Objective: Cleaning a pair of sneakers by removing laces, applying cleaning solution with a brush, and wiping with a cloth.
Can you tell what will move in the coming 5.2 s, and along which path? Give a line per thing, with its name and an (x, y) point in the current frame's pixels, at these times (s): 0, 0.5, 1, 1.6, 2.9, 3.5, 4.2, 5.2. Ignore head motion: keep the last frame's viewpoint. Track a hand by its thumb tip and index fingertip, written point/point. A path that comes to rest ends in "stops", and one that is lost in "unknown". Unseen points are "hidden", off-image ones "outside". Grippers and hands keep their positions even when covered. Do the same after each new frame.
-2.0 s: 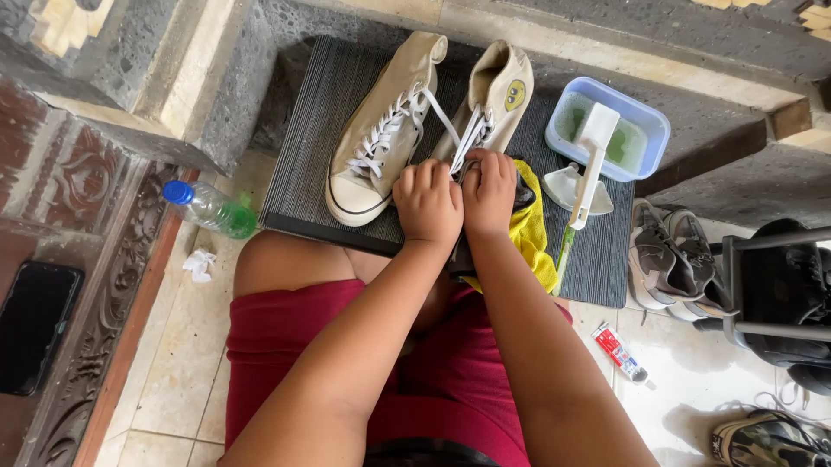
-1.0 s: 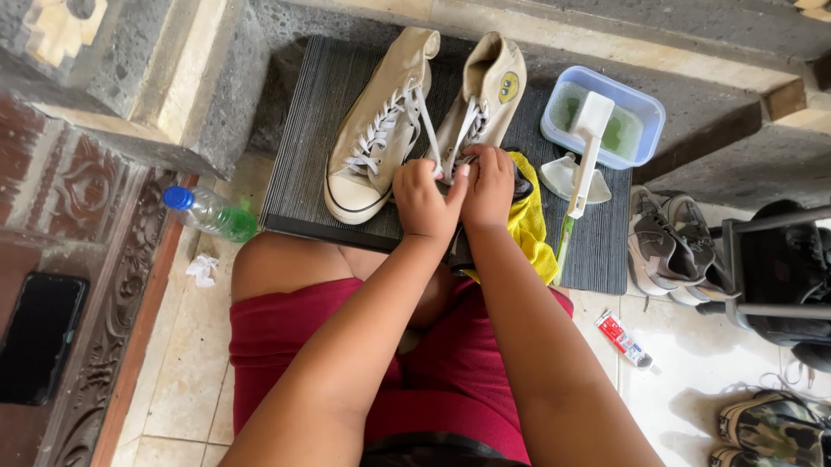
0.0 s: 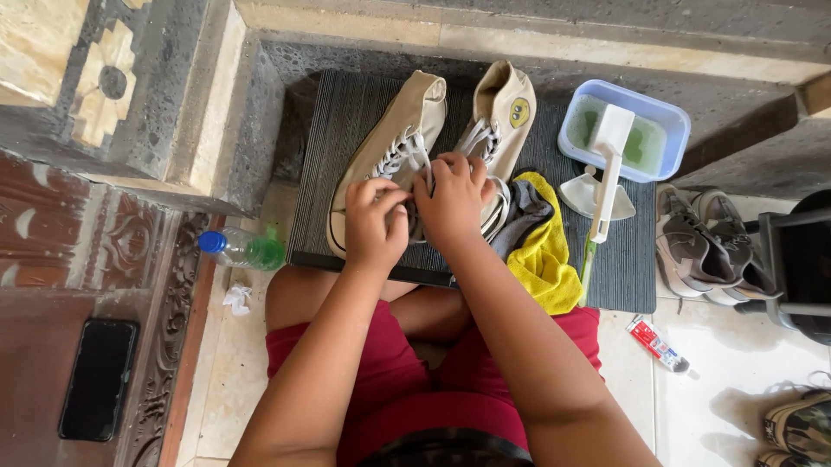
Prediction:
beige high-top sneaker with white laces: (387, 153) (381, 145) (383, 140) (387, 135) (388, 139) (391, 138) (402, 144) (392, 146)
left hand: (397, 206)/(407, 201) (370, 182)/(389, 175) (377, 159)/(423, 151) (408, 134)/(435, 144) (413, 186)/(419, 209) (412, 180)/(400, 187) (392, 121)/(392, 148) (427, 147)/(422, 157)
right hand: (421, 179)/(431, 178) (443, 151)/(417, 136) (413, 197)/(400, 213) (476, 223)/(471, 241) (416, 122)/(409, 130) (423, 139)/(423, 127) (430, 148)/(423, 153) (431, 179)/(441, 153)

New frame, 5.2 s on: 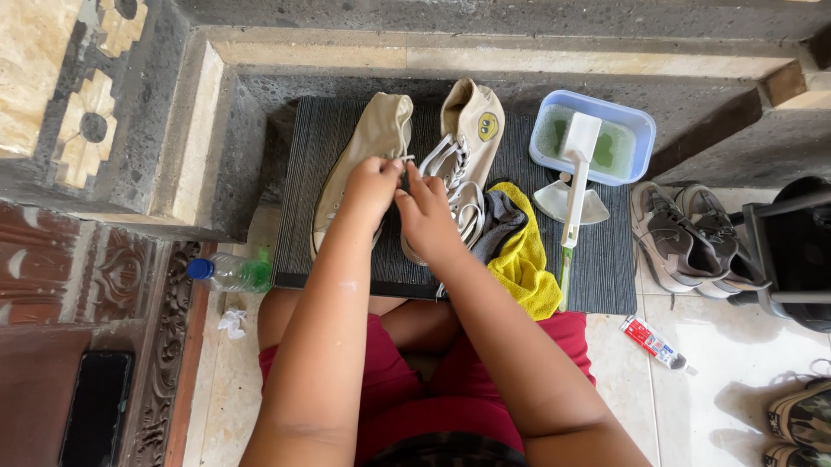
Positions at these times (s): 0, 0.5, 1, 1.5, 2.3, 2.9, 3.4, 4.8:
beige high-top sneaker with white laces: (366, 162) (374, 169) (374, 165) (374, 172) (381, 173) (398, 181) (398, 183) (371, 158)
white scrub brush: (578, 170) (578, 170) (578, 170) (577, 162) (593, 141) (586, 151) (594, 150) (412, 191)
left hand: (399, 161)/(397, 171) (387, 141)/(391, 150) (396, 153)/(396, 157) (404, 159)/(404, 163) (413, 154)/(407, 160) (429, 162)/(422, 165) (429, 165)/(422, 166) (382, 154)/(412, 147)
right hand: (401, 191)/(411, 166) (325, 283)/(320, 245) (365, 274)/(383, 273) (555, 185)/(610, 152) (567, 188)/(595, 155) (551, 200)/(585, 170) (548, 208)/(586, 182) (427, 230)/(415, 192)

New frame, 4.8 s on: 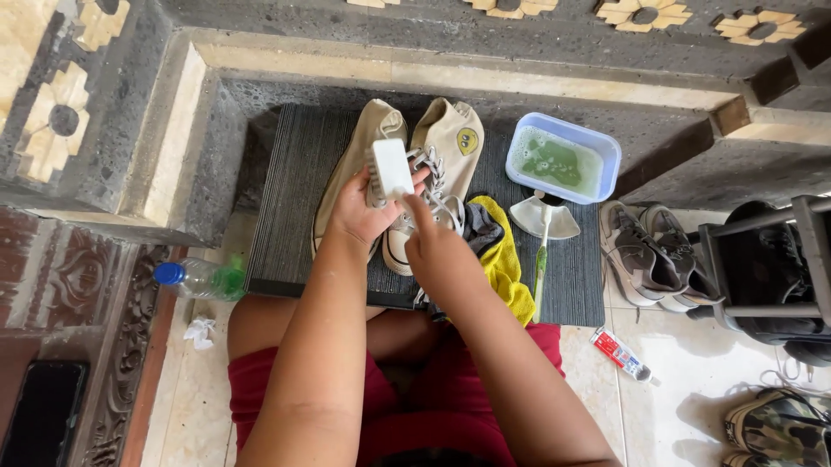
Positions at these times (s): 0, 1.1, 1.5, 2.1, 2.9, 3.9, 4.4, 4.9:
white scrub brush: (403, 197) (387, 244) (388, 223) (386, 253) (394, 221) (541, 174) (550, 177) (547, 179)
left hand: (371, 162)/(400, 156) (367, 158)/(388, 172) (357, 156)/(391, 167) (355, 151)/(408, 151) (341, 150)/(410, 151) (365, 148)/(413, 150) (397, 160)/(404, 158) (387, 152)/(396, 160)
right hand: (416, 236)/(405, 199) (404, 276)/(388, 248) (398, 281)/(387, 258) (397, 296)/(387, 257) (401, 261)/(395, 225) (535, 193)/(553, 170) (547, 190)/(563, 176) (543, 206)/(581, 196)

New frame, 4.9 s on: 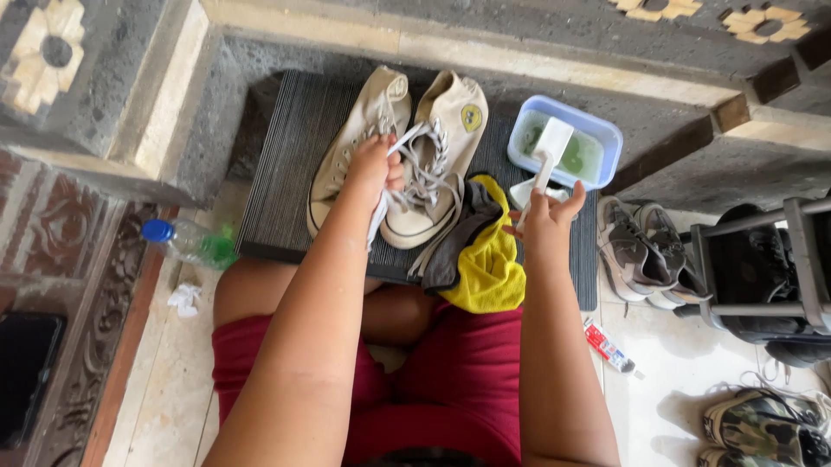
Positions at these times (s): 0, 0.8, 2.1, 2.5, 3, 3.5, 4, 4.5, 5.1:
beige high-top sneaker with white laces: (357, 149) (357, 149) (371, 149) (377, 140) (374, 152) (386, 143) (356, 143) (368, 141) (382, 133)
beige high-top sneaker with smiley patch: (435, 160) (435, 160) (421, 171) (439, 149) (441, 150) (464, 147) (452, 143) (436, 132) (452, 138)
left hand: (386, 132)/(394, 140) (418, 217)/(417, 226) (336, 155)/(332, 163) (367, 214)/(323, 171) (330, 201)/(325, 187) (355, 199)/(357, 196) (390, 175)/(379, 181) (399, 201)/(387, 191) (437, 203)/(399, 196)
right hand: (539, 191)/(577, 185) (427, 192)/(456, 171) (456, 168)/(449, 176) (375, 244)/(417, 193) (398, 243)/(415, 190) (422, 220)/(460, 182) (427, 234)/(452, 203) (412, 241)/(427, 208) (421, 236)/(446, 193)

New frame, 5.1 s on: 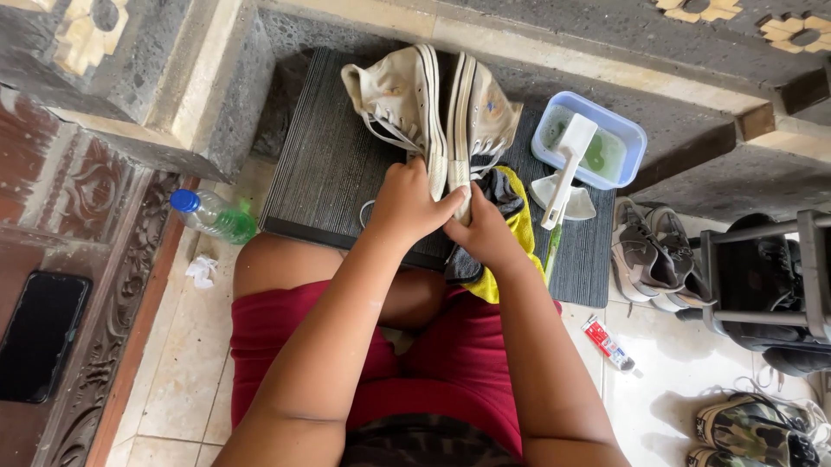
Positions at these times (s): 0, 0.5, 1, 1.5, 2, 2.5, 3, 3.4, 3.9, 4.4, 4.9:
beige high-top sneaker with smiley patch: (479, 126) (479, 132) (482, 129) (469, 154) stops
white scrub brush: (569, 165) (569, 165) (569, 165) (572, 161) (563, 163) (595, 158) (610, 151) (604, 155) (652, 140) (620, 140) (601, 141)
left hand: (464, 190)/(425, 181) (456, 205)/(417, 175) (478, 186)/(434, 124) (574, 183)/(564, 152) (561, 205)/(555, 175) (564, 226)/(561, 175) (563, 229)/(581, 190) (570, 204)/(564, 180) (564, 206)/(560, 183) (556, 202)/(556, 176) (540, 191)/(548, 161)
right hand: (442, 222)/(469, 181) (435, 223)/(467, 192) (455, 222)/(461, 206) (591, 189)/(592, 176) (564, 180)/(555, 177) (581, 195)/(581, 182) (597, 195)/(606, 174) (595, 195)/(625, 169) (613, 199)/(668, 173) (600, 193)/(637, 165) (583, 188)/(599, 173)

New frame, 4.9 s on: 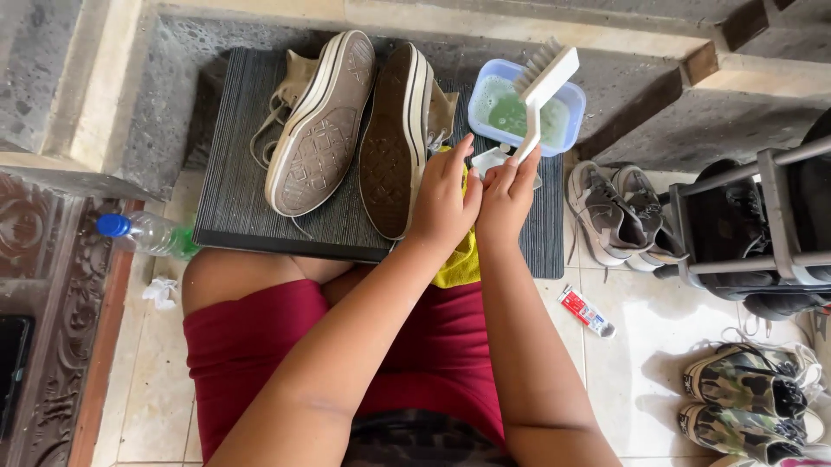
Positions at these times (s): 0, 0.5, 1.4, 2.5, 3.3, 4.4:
beige high-top sneaker with white laces: (318, 123) (318, 123) (309, 113) (329, 112) (339, 113) (332, 104)
beige high-top sneaker with smiley patch: (400, 139) (400, 139) (396, 117) (399, 131) stops
white scrub brush: (535, 108) (467, 101) (427, 81) (405, 82) (411, 82) (392, 76)
left hand: (471, 170)/(471, 138) (307, 157)/(256, 131) (375, 209)/(325, 139) (372, 171)/(328, 133) (362, 147)/(351, 117) (403, 154)/(335, 116)
right hand: (518, 161)/(535, 142) (452, 165)/(442, 164) (421, 145)/(411, 144) (415, 144)/(402, 145) (421, 148)/(410, 149) (409, 134)/(407, 137)

